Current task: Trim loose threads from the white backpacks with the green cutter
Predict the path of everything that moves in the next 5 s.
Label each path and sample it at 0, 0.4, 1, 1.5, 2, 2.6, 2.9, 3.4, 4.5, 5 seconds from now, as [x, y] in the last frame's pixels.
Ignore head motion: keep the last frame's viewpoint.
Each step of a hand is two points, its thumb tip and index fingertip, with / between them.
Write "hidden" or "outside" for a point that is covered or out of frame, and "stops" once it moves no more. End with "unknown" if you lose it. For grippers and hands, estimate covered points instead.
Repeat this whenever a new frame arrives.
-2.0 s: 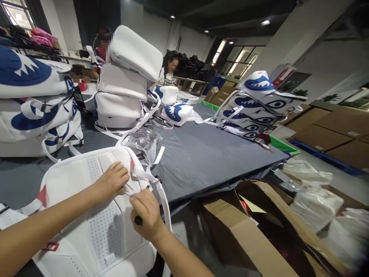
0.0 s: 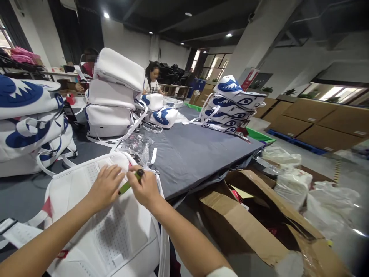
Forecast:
white backpack with blue shark print: [104, 219] [102, 226] [104, 201] [101, 201] [99, 200] [98, 198] [100, 196] [99, 192] [99, 194] [100, 195]
green thread cutter: [130, 182] [152, 194] [155, 196] [150, 196] [149, 193] [147, 191] [143, 183] [137, 178] [146, 187] [143, 179]
left hand: [119, 184]/[124, 174] [131, 193]/[129, 188] [132, 194]/[130, 193] [131, 193]/[129, 198] [127, 192]/[128, 198] [127, 192]/[127, 198] [127, 191]/[127, 198] [129, 191]/[128, 197] [128, 191]/[127, 196] [124, 191]/[126, 196]
right hand: [129, 171]/[128, 175] [144, 190]/[147, 187] [144, 192]/[145, 193] [139, 192]/[140, 194] [137, 191]/[139, 193] [135, 189]/[137, 193] [133, 186]/[138, 192] [130, 186]/[138, 187] [136, 190]/[138, 194] [133, 184]/[138, 191]

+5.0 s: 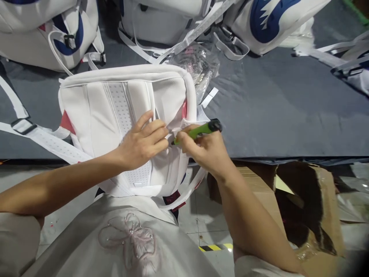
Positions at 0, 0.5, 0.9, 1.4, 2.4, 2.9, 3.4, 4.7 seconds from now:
white backpack with blue shark print: [127, 129] [125, 122] [125, 122] [127, 125] [123, 147] [128, 131] [134, 165] [159, 186]
green thread cutter: [197, 132] [181, 125] [190, 128] [203, 149] [189, 147] [182, 139] [243, 268] [190, 175]
left hand: [160, 136]/[161, 143] [158, 136]/[158, 141] [158, 136]/[158, 141] [157, 135]/[158, 141] [155, 138]/[160, 142] [159, 139]/[165, 142] [153, 182]/[144, 178] [157, 150]/[197, 116]
right hand: [178, 134]/[181, 146] [167, 133]/[182, 140] [171, 133]/[179, 142] [186, 142]/[183, 144] [178, 139]/[176, 149] [173, 138]/[174, 147] [211, 257]/[217, 237] [181, 173]/[183, 159]

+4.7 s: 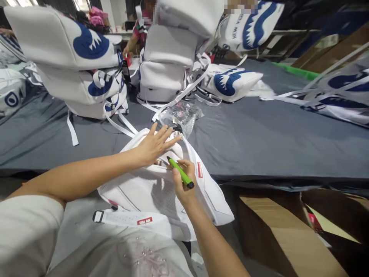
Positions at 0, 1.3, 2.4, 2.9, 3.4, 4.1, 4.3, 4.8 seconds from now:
white backpack with blue shark print: [161, 187] [160, 179] [158, 177] [160, 182] [165, 187] [169, 181] stops
green thread cutter: [180, 172] [175, 163] [171, 163] [169, 164] [162, 165] [164, 165] [169, 164] [167, 159]
left hand: [160, 162]/[180, 137] [165, 149]/[175, 135] [163, 147]/[174, 136] [151, 155]/[166, 132] [146, 150]/[166, 129] [143, 147]/[166, 130] [143, 145]/[163, 127] [144, 145]/[162, 126]
right hand: [174, 170]/[175, 162] [170, 163]/[167, 160] [166, 162]/[164, 160] [164, 163]/[161, 159] [158, 164]/[155, 158] [162, 163]/[159, 159] [165, 163]/[163, 159] [163, 157]/[161, 154]

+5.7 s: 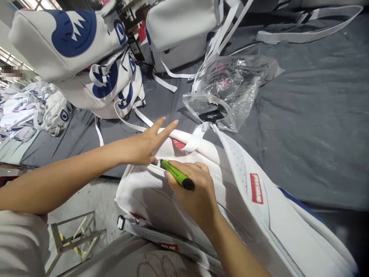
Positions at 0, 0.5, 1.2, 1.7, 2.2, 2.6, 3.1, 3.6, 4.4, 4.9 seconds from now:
white backpack with blue shark print: [208, 206] [209, 202] [213, 198] [210, 204] [190, 210] [190, 203] [190, 195] [187, 196] [158, 206] hidden
green thread cutter: [176, 174] [175, 171] [177, 166] [157, 193] [137, 204] [140, 199] [149, 182] [160, 182] [220, 123] hidden
left hand: [153, 160]/[176, 122] [152, 152]/[176, 122] [153, 156]/[177, 120] [145, 158]/[166, 127] [131, 176]/[139, 139] [131, 170]/[145, 139] [135, 164]/[151, 135] [136, 163]/[152, 135] [127, 168]/[150, 143] unknown
right hand: [170, 170]/[163, 168] [169, 167]/[164, 169] [171, 165]/[166, 163] [155, 189]/[150, 182] [139, 203]/[133, 197] [139, 197]/[135, 189] [147, 183]/[144, 182] [157, 181]/[153, 177] [223, 124]/[216, 125] [202, 119]/[208, 117]

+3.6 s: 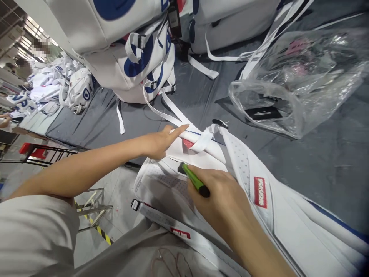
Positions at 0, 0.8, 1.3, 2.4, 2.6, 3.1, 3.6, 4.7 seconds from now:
white backpack with blue shark print: [225, 202] [190, 205] hidden [196, 193] [196, 199] [192, 199] [188, 200] [196, 199]
green thread cutter: [194, 179] [293, 120] hidden [191, 174] [185, 173] [180, 172] [194, 172] [182, 167]
small black card: [264, 113] [264, 113] hidden [185, 168] [184, 167] hidden hidden hidden
left hand: [162, 153]/[187, 125] [154, 157]/[187, 133] unknown
right hand: [191, 177]/[186, 172] [299, 122]/[284, 122] [257, 113]/[267, 112] [193, 177]/[185, 170] [190, 180]/[186, 174] [182, 174]/[182, 172] [185, 177]/[184, 175] [157, 174]/[158, 165]

